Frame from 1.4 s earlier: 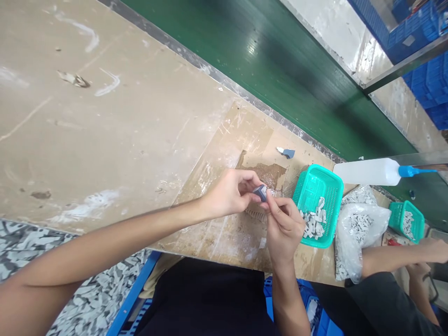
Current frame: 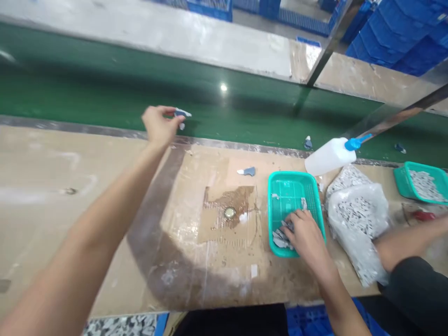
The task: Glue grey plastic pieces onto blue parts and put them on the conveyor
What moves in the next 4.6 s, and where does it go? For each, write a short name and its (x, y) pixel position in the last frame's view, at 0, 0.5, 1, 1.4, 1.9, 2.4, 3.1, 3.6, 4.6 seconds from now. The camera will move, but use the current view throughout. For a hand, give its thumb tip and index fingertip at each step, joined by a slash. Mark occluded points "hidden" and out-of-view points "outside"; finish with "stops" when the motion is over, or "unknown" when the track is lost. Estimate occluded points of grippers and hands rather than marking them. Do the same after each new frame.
blue part with grey ends: (182, 115) (157, 107) stops
blue part with grey tip: (248, 172) (250, 170) (202, 189) (204, 193) (208, 195) (225, 220) (224, 224) (211, 209) (150, 108)
blue part with grey tip: (308, 143) (308, 143) (308, 143) (308, 143) (308, 143) (308, 143) (308, 143) (308, 143) (210, 126)
small grey plastic piece: hidden (284, 227) (229, 228) (226, 214) (221, 215) (228, 223) (214, 226) (193, 227) hidden
left hand: (182, 117)/(173, 111) (251, 175)/(253, 164) (201, 190)/(209, 189) (196, 199)/(200, 197) (199, 206)/(199, 201) (213, 230)/(214, 223) (208, 232)/(213, 227) (197, 220)/(199, 208) (212, 126)/(209, 119)
right hand: (283, 223)/(283, 224) (285, 228)/(283, 219) (234, 231)/(233, 220) (229, 220)/(230, 212) (226, 222)/(223, 215) (232, 229)/(231, 221) (222, 237)/(206, 231) (257, 231)/(255, 216) (304, 218)/(299, 217)

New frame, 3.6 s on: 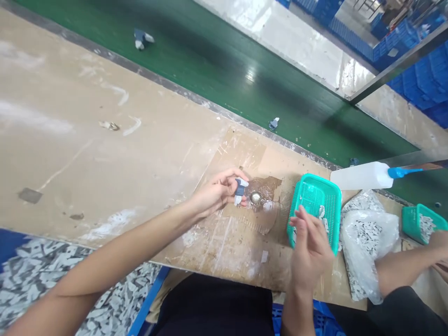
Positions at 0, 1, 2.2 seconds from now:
blue part with grey tip: (240, 189) (204, 76) (204, 76)
blue part with grey tip: (274, 123) (260, 112) (237, 163)
small grey plastic piece: hidden (328, 223) (256, 197)
left hand: (242, 195)/(246, 184) (262, 114)/(260, 106) (240, 163)/(242, 152)
right hand: (299, 221)/(301, 208) (328, 225)/(321, 222) (260, 204)/(259, 196)

